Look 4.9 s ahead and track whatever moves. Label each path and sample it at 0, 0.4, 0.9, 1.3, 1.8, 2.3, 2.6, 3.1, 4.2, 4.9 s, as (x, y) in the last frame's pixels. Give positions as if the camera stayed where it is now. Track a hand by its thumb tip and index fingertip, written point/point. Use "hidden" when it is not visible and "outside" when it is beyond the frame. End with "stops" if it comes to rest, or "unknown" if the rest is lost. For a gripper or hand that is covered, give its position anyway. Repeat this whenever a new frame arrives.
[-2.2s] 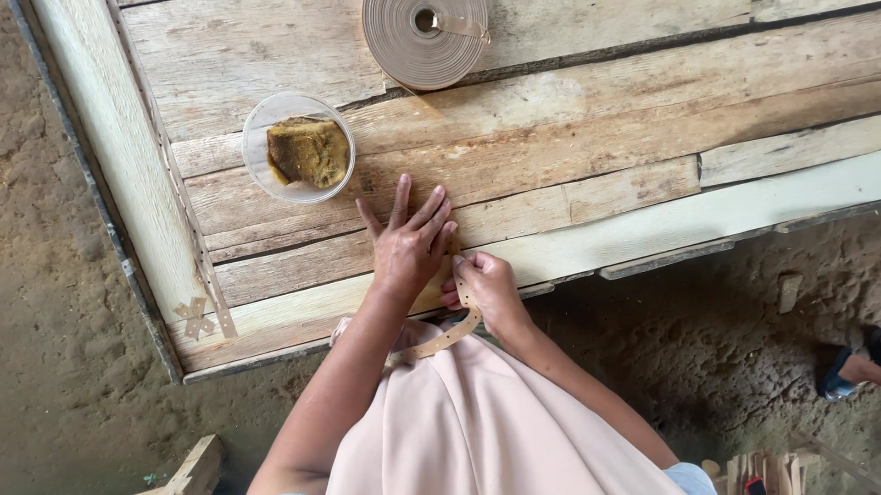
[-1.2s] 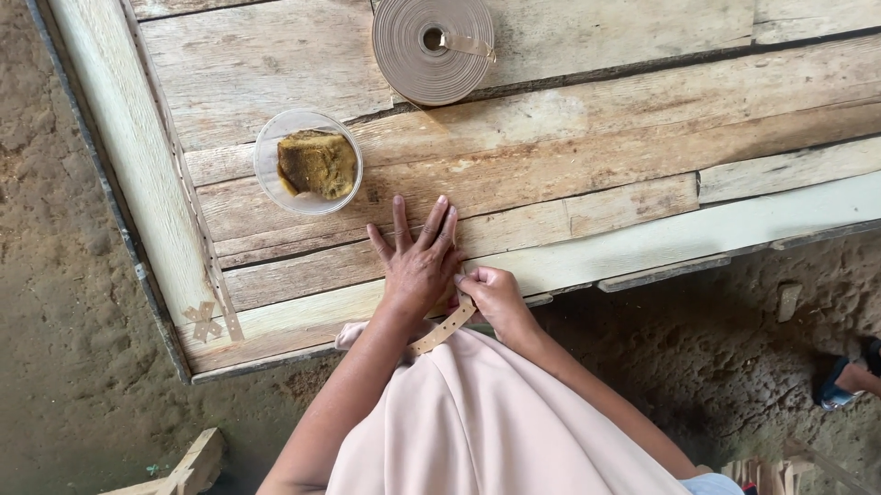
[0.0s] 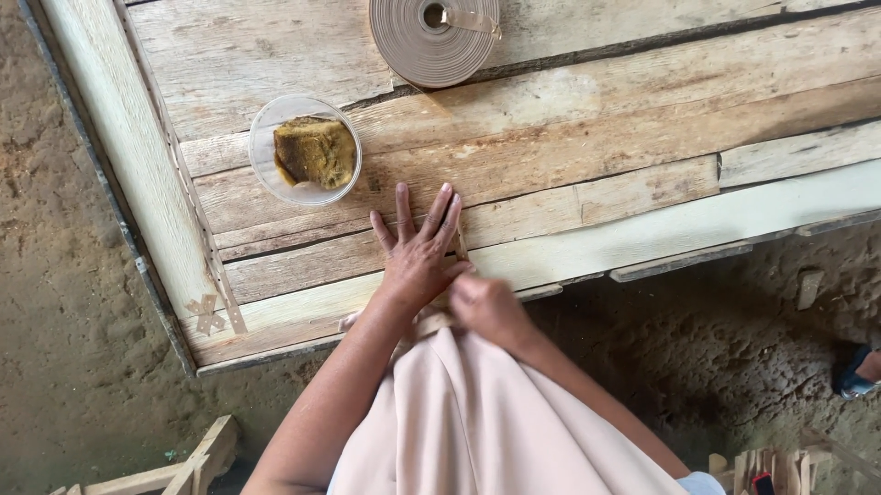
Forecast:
perforated strip of brown tape: (438, 323) (505, 269) (465, 287) (458, 288) (458, 295) (492, 259) (495, 236) (427, 243) (410, 225) (475, 259)
left hand: (466, 274)/(458, 200) (465, 274)/(445, 194) (469, 274)/(434, 195) (466, 277)/(434, 197) (465, 279)/(443, 194) (429, 248)/(428, 194) (436, 252)/(426, 200) (438, 260)/(415, 200) (442, 260)/(402, 194) (424, 237)/(413, 200)
right hand: (456, 295)/(464, 300) (559, 195)/(590, 204) (442, 211)/(493, 192) (437, 196)/(490, 171) (452, 258)/(491, 224) (541, 193)/(549, 194) (622, 123)/(633, 116) (445, 131)/(454, 89) (423, 180)/(423, 146) (602, 180)/(616, 155)

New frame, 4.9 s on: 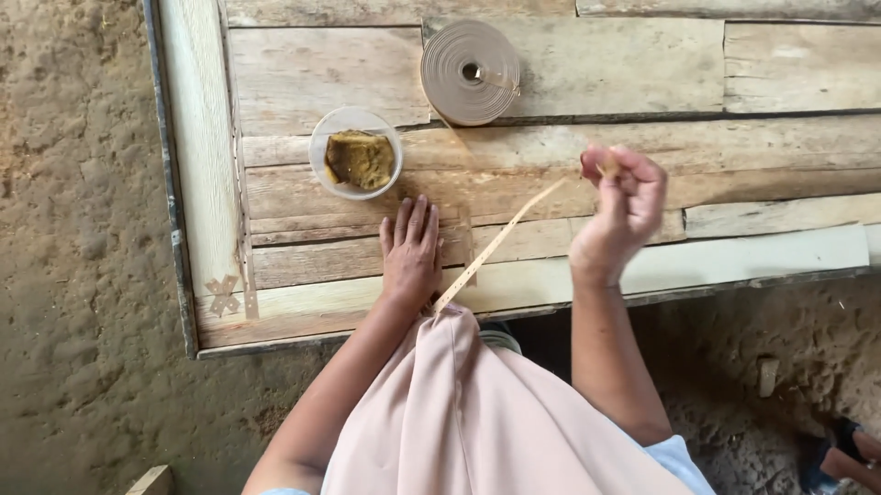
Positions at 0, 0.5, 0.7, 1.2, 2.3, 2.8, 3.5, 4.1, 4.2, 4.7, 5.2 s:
roll of brown paper tape: (471, 71) (471, 71) (471, 71) (471, 71) (471, 71) (471, 71) (472, 72) (473, 90) (482, 96) (378, 167) (293, 252)
perforated strip of brown tape: (502, 235) (567, 226) (558, 194) (492, 117) (348, 123) (320, 60) (525, 133) (515, 137) (522, 137) (394, 98) (301, 198)
left hand: (440, 245)/(436, 209) (529, 202)/(536, 163) (529, 178)/(550, 174) (460, 197)/(461, 226) (321, 197)/(349, 201) (341, 190)/(367, 189) (457, 114)/(439, 88) (438, 75)/(421, 54) (443, 77)/(428, 62) (304, 170)/(299, 156) (236, 282)/(230, 273)
right hand: (611, 171)/(623, 152) (645, 167)/(644, 152) (620, 128)/(625, 100) (500, 57)/(501, 59) (433, 8)/outside (440, 112)/(449, 99) (529, 68)/(547, 63) (516, 67)/(527, 58) (523, 65)/(533, 57) (438, 101)/(441, 104) (325, 172)/(312, 173)

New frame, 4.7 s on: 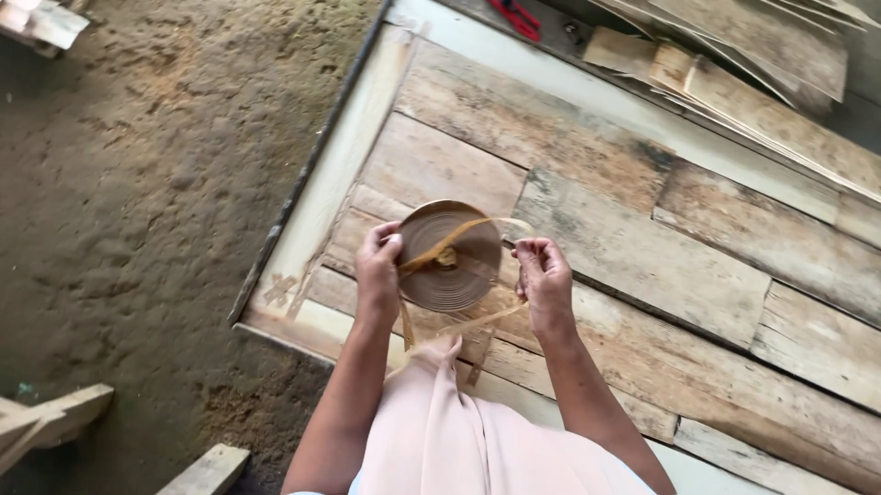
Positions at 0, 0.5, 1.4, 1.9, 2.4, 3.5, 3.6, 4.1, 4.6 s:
roll of brown paper tape: (447, 256) (343, 284) (334, 280) stops
perforated strip of brown tape: (489, 223) (384, 256) (455, 232) (427, 212) (402, 208) (428, 208) (431, 202) (435, 287) (465, 298)
left hand: (396, 236)/(397, 223) (295, 286)/(294, 276) (414, 275)/(428, 267) (407, 254)/(396, 218) (410, 257)/(400, 215) (408, 274)/(416, 259) (413, 271)/(419, 271) (414, 342)/(437, 333) (455, 390)/(490, 376)
right hand: (520, 243)/(521, 246) (417, 256)/(406, 250) (514, 164)/(528, 142) (433, 273)/(414, 235) (459, 286)/(423, 241) (435, 234)/(430, 225) (448, 225)/(439, 212) (504, 235)/(495, 226) (452, 272)/(436, 274)

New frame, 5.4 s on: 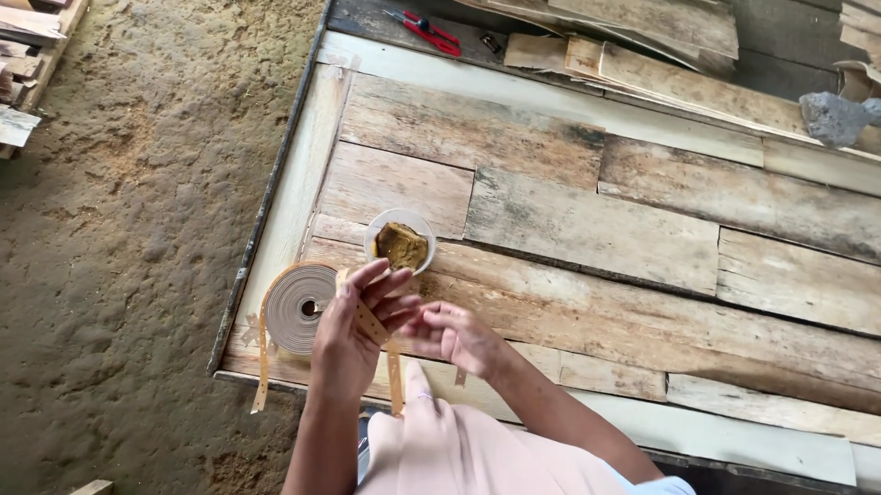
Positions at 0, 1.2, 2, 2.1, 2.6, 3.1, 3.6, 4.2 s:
clear plastic tub with sponge: (401, 243) (523, 284) (515, 281) stops
perforated strip of brown tape: (372, 325) (563, 268) (458, 250) (453, 245) (422, 180) (438, 227) stops
left hand: (350, 288)/(387, 265) (592, 281)/(603, 262) (440, 182)/(419, 169) (424, 168)/(423, 165) (394, 89)/(422, 82) (460, 164)/(469, 166) (464, 175)/(474, 171) (467, 176)/(475, 174)
right hand: (425, 317)/(413, 315) (543, 311)/(541, 302) (476, 273)/(484, 275) (472, 276)/(479, 279) (471, 266)/(464, 260) (489, 213)/(514, 173) (490, 219)/(513, 171) (489, 221)/(512, 172)

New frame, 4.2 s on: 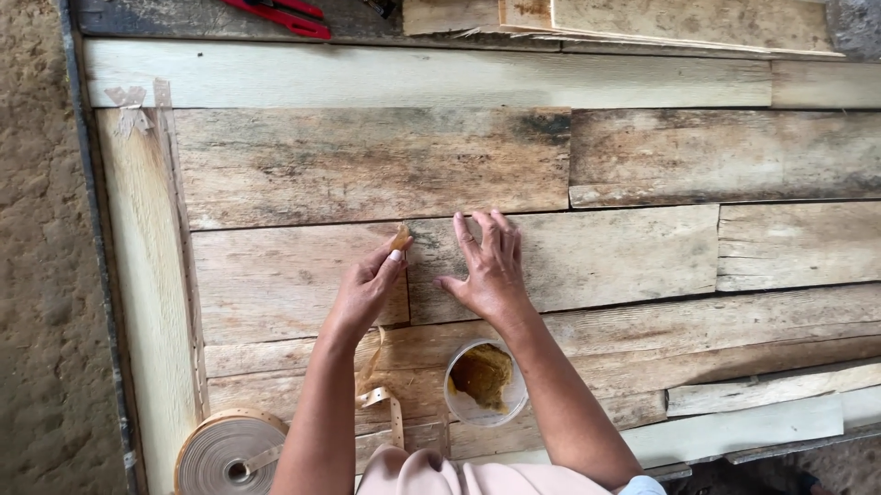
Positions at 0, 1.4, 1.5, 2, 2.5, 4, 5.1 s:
perforated strip of brown tape: (377, 344) (393, 347) (394, 344) (402, 324) (410, 292) (411, 304) (411, 345)
left hand: (396, 252)/(407, 234) (380, 284)/(385, 261) (387, 290)/(388, 261) (396, 244)/(395, 231) (404, 208)/(404, 205) (410, 235)/(409, 206) (414, 303)/(418, 248)
right hand: (440, 285)/(457, 217) (405, 382)/(399, 389) (402, 382)/(398, 388) (400, 362)/(392, 364) (412, 326)/(403, 337) (411, 328)/(403, 338) (408, 333)/(402, 346)

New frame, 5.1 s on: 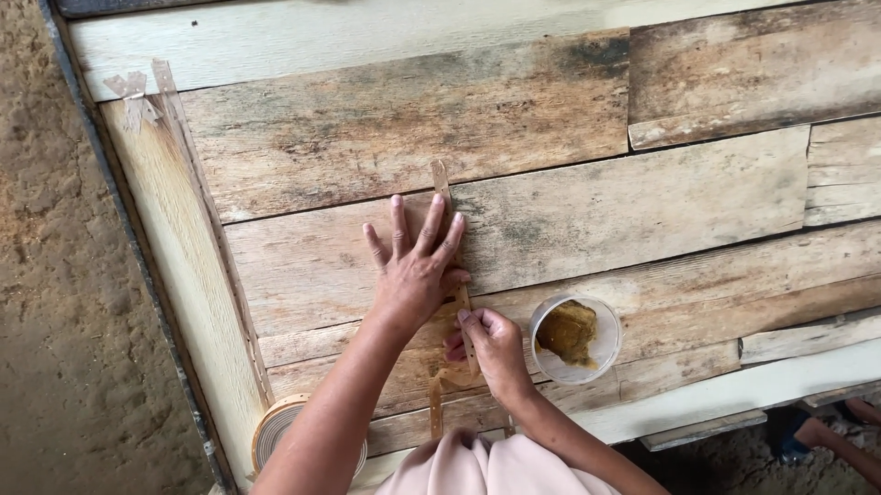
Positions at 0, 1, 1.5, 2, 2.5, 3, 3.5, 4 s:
perforated strip of brown tape: (465, 323) (466, 354) (427, 392) (462, 372) (464, 366) (462, 380) (465, 396) (476, 442)
left hand: (464, 279)/(463, 219) (468, 322)/(469, 241) (471, 322)/(468, 239) (460, 246)/(454, 200) (426, 178)/(433, 139) (465, 292)/(466, 254) (468, 354)/(479, 319) (481, 332)/(464, 289)
right hand: (461, 310)/(456, 324) (463, 322)/(455, 336) (433, 351)/(431, 364) (458, 317)/(464, 312) (455, 321)/(461, 311) (479, 323)/(471, 306) (488, 330)/(485, 304) (510, 397)/(508, 369)

